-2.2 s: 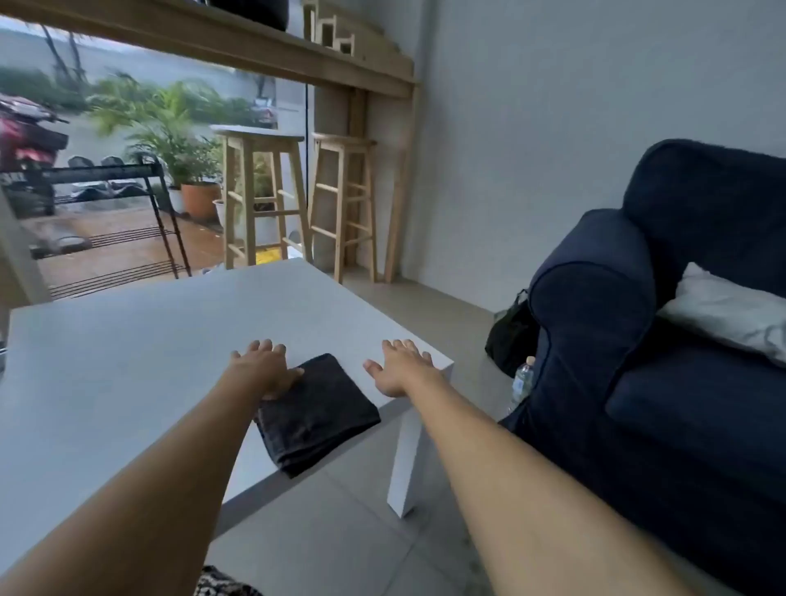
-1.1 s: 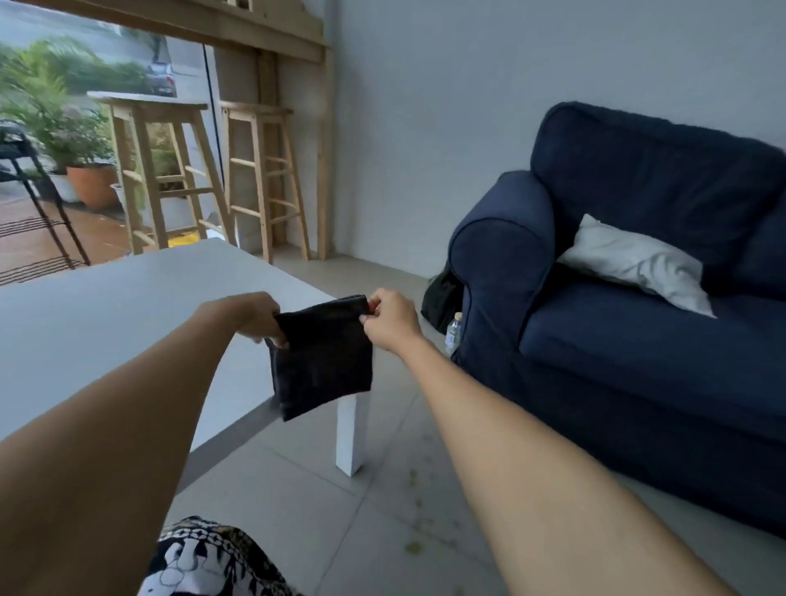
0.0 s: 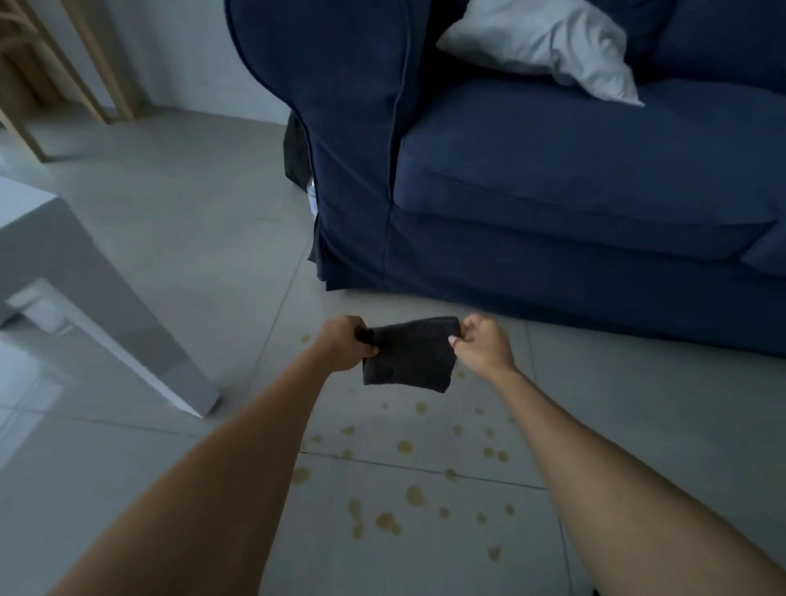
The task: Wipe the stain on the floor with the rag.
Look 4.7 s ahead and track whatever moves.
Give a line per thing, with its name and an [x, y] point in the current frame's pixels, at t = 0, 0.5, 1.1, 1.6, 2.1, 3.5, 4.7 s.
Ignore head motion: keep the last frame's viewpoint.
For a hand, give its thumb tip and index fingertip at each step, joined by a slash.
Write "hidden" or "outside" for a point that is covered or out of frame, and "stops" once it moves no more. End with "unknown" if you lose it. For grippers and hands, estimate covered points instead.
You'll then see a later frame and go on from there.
dark gray folded rag: [410, 353] [416, 348] [415, 345] [412, 333] [409, 354] [328, 378] [400, 427]
left hand: [375, 349]/[365, 340] [392, 330]/[383, 323] [359, 322]/[356, 302] [274, 331]/[265, 314] [269, 356]/[258, 336] [252, 416]/[248, 389] [265, 414]/[262, 389]
right hand: [451, 339]/[458, 338] [447, 329]/[452, 329] [392, 338]/[402, 316] [383, 319]/[410, 307] [385, 352]/[397, 326] [301, 379]/[311, 351] [377, 425]/[388, 397]

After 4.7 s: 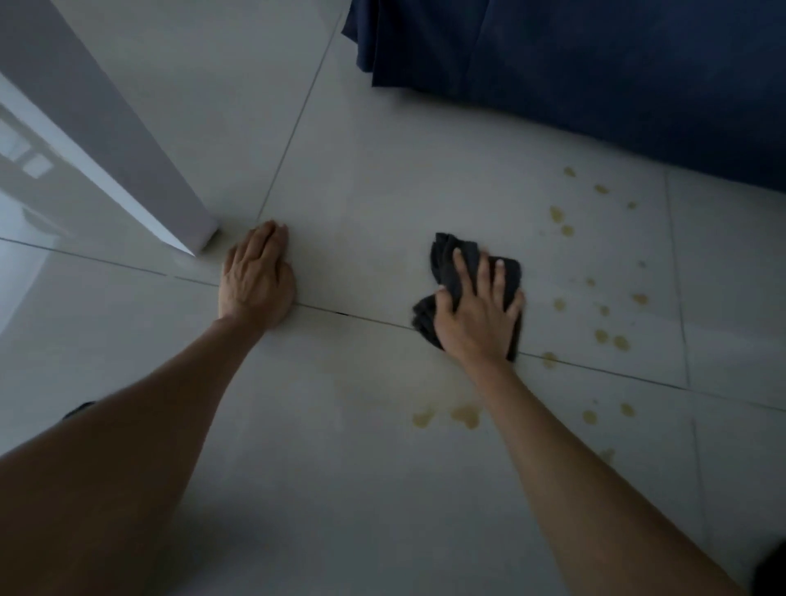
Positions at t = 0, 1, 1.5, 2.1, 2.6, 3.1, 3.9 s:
dark gray folded rag: [470, 297] [565, 365] [532, 255] [633, 241] [561, 184] [431, 143] [415, 150]
left hand: [284, 259]/[277, 226] [353, 253]/[347, 218] [354, 251]/[348, 218] [352, 253]/[347, 219] [354, 251]/[348, 216] [353, 248]/[347, 213] [378, 244]/[376, 219]
right hand: [445, 289]/[460, 253] [547, 371]/[551, 331] [506, 251]/[515, 217] [619, 221]/[644, 207] [544, 167]/[567, 151] [410, 129]/[429, 104] [393, 146]/[397, 113]

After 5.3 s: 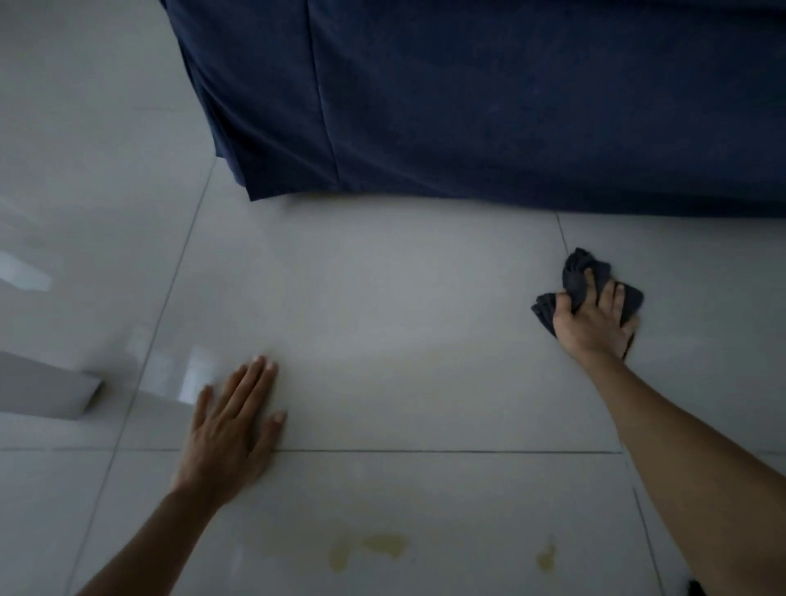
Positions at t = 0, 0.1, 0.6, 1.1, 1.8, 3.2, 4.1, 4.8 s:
dark gray folded rag: [587, 304] [575, 304] [447, 271] [336, 251] [338, 286] [484, 349] [242, 318] [402, 354]
left hand: [278, 411]/[268, 366] [264, 427]/[254, 379] [266, 426]/[257, 376] [267, 423]/[255, 374] [263, 425]/[254, 373] [241, 490]/[234, 435] stops
right hand: [565, 294]/[591, 274] [551, 294]/[578, 274] [421, 262]/[447, 238] [308, 247]/[329, 217] [320, 288]/[320, 254] [457, 341]/[481, 310] [204, 327]/[213, 286] [385, 358]/[384, 319]

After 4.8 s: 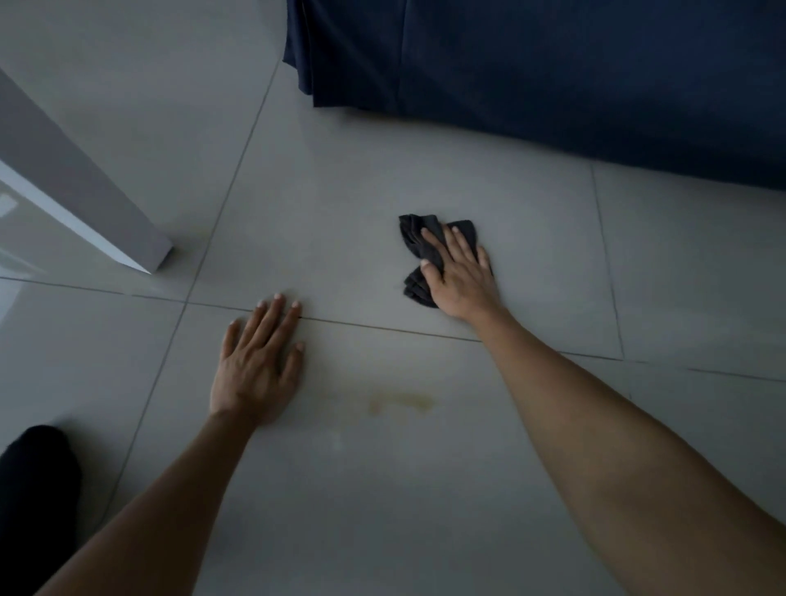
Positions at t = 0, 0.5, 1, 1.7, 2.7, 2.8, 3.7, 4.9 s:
dark gray folded rag: [441, 259] [622, 290] [607, 332] [344, 260] [485, 311] [531, 319] [610, 397] [329, 373]
left hand: [297, 345]/[293, 303] [296, 346]/[290, 303] [285, 424]/[273, 372] [286, 421]/[267, 368] [287, 422]/[267, 367] [287, 423]/[268, 368] [275, 478]/[253, 416] [273, 472]/[235, 410]
right hand: [426, 260]/[428, 228] [608, 287]/[622, 264] [587, 322]/[612, 302] [317, 256]/[334, 222] [471, 314]/[475, 279] [516, 321]/[522, 286] [586, 388]/[615, 365] [300, 384]/[304, 336]

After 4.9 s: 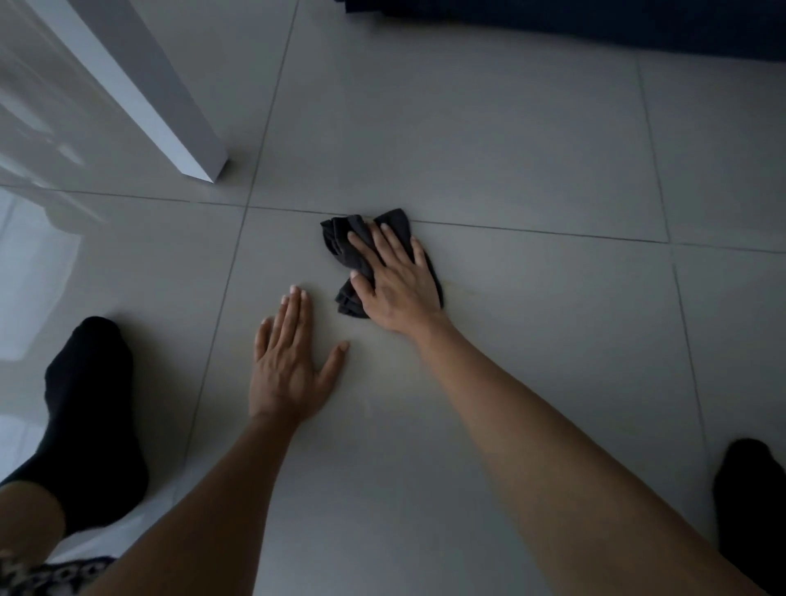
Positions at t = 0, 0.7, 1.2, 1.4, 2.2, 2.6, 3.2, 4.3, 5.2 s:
dark gray folded rag: [381, 263] [618, 276] [660, 343] [629, 343] [371, 291] [417, 340] [642, 372] [397, 376] [539, 409]
left hand: [340, 342]/[301, 294] [343, 343]/[301, 295] [321, 375]/[288, 329] [309, 376]/[278, 329] [297, 370]/[275, 328] [296, 369]/[275, 328] [296, 394]/[274, 345] [279, 411]/[259, 362] [276, 415]/[258, 366]
right hand: [356, 272]/[356, 231] [602, 279]/[612, 244] [637, 336]/[669, 312] [603, 333]/[638, 311] [339, 300]/[351, 255] [396, 353]/[393, 308] [623, 375]/[645, 341] [361, 380]/[386, 334] [520, 423]/[528, 375]

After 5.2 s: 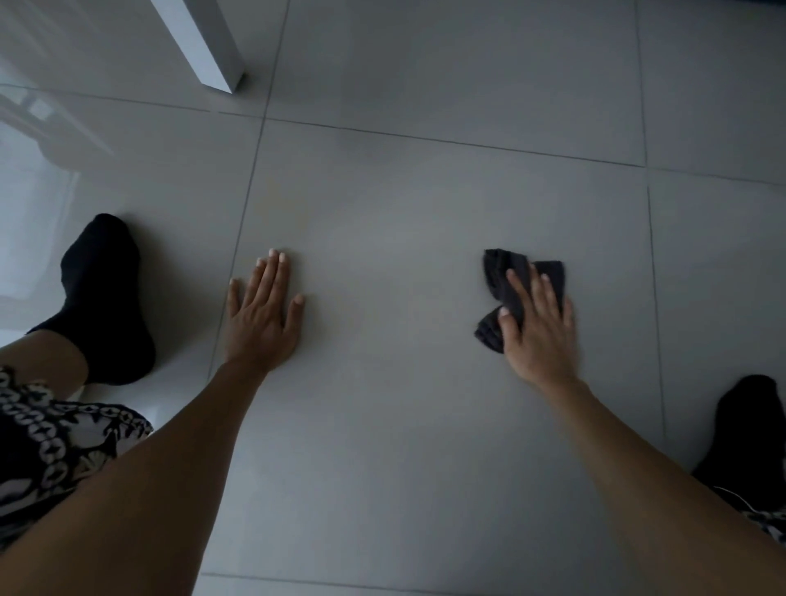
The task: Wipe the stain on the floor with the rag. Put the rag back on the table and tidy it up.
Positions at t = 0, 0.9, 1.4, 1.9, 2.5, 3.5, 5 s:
dark gray folded rag: [522, 301] [385, 349] [374, 368] [379, 368] [322, 141] hidden hidden
left hand: [298, 296]/[280, 258] [284, 340]/[272, 304] [334, 323]/[323, 302] [328, 346]/[318, 317] [258, 160]/[257, 138] unknown
right hand: [506, 311]/[515, 275] [352, 361]/[365, 315] [384, 335]/[383, 302] [408, 323]/[401, 310] [406, 93]/[386, 89] unknown

